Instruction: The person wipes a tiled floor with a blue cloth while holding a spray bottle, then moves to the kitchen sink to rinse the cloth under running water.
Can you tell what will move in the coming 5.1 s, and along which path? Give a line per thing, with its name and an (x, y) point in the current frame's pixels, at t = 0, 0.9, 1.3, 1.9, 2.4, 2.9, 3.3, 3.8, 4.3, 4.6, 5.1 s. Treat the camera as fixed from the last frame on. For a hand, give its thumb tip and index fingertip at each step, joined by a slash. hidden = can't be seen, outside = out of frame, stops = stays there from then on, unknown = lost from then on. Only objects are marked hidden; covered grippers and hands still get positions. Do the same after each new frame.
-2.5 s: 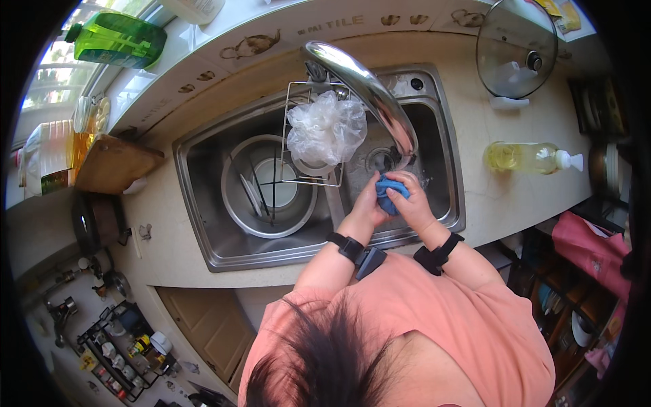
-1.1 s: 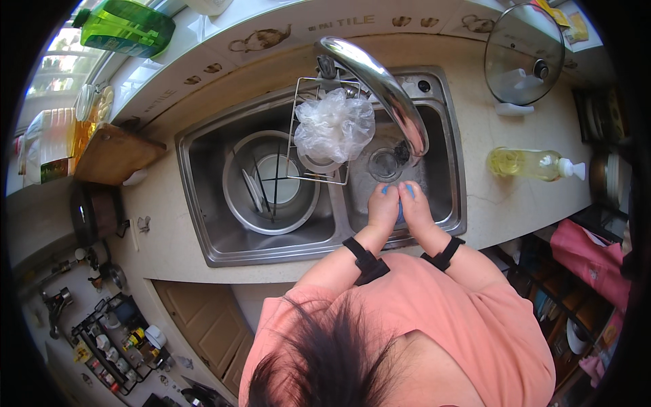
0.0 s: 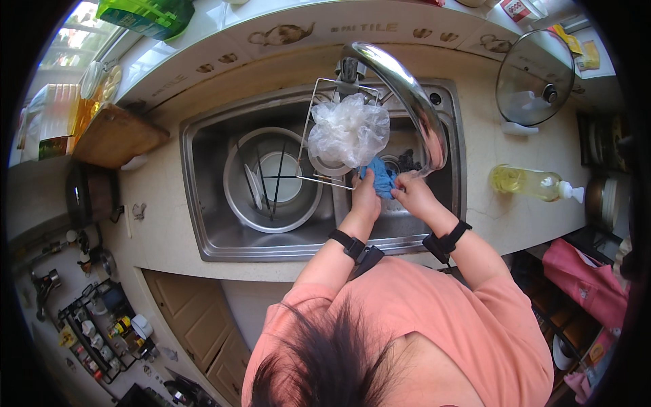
blue cloth: (379, 178) (384, 181) (388, 180) (389, 184) (388, 184) (389, 191) (390, 193) (391, 195) (396, 184) (396, 193) (391, 198)
left hand: (367, 168)/(370, 162) (377, 177)/(384, 170) (382, 178)/(381, 174) (377, 177)/(385, 168) (388, 181)/(394, 175) (390, 182)/(392, 182) (387, 178)/(394, 191) (386, 178)/(397, 190) (392, 189)/(390, 191) (419, 222)/(419, 214) (414, 228)/(422, 211)
right hand: (395, 194)/(400, 191) (399, 174)/(398, 170) (396, 179)/(396, 163) (407, 190)/(405, 186) (397, 182)/(396, 185) (399, 176)/(391, 179) (392, 175)/(392, 186) (396, 177)/(392, 187) (405, 177)/(404, 182) (403, 174)/(395, 181) (399, 182)/(396, 187)

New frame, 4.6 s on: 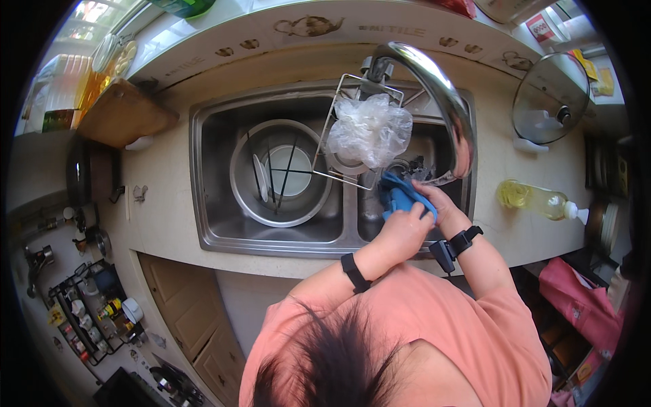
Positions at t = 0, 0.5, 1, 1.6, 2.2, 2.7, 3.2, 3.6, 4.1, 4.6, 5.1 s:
blue cloth: (406, 197) (401, 202) (399, 192) (400, 197) (392, 186) (406, 187) (398, 195) (403, 198) (400, 199) (402, 206) (396, 207)
left hand: (427, 229)/(428, 221) (422, 234)/(431, 218) (400, 208)/(393, 214) (391, 179)/(398, 184) (393, 187)/(393, 188) (405, 214)/(405, 199) (390, 185)/(401, 190) (397, 190)/(406, 187) (379, 185)/(392, 189) (409, 193)/(414, 198) (396, 196)/(406, 199)
right hand: (414, 179)/(405, 185) (408, 187)/(405, 192) (412, 185)/(404, 181) (407, 183)/(406, 194) (404, 186)/(398, 185) (419, 181)/(413, 185) (400, 191)/(403, 188) (412, 184)/(411, 187) (419, 181)/(410, 184) (405, 230)/(409, 212) (461, 144)/(444, 136)

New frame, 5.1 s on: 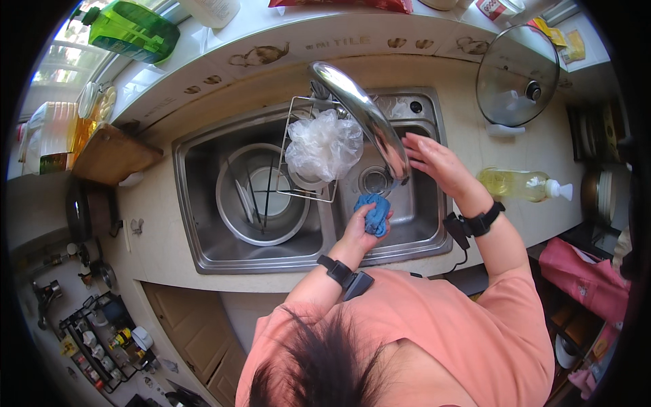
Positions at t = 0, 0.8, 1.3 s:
blue cloth: (374, 214) (365, 220) (393, 225)
left hand: (372, 203)/(383, 204) (359, 211)/(380, 212) (404, 223)/(409, 226)
right hand: (423, 142)/(408, 137) (403, 173)/(390, 161) (391, 199)/(389, 192)

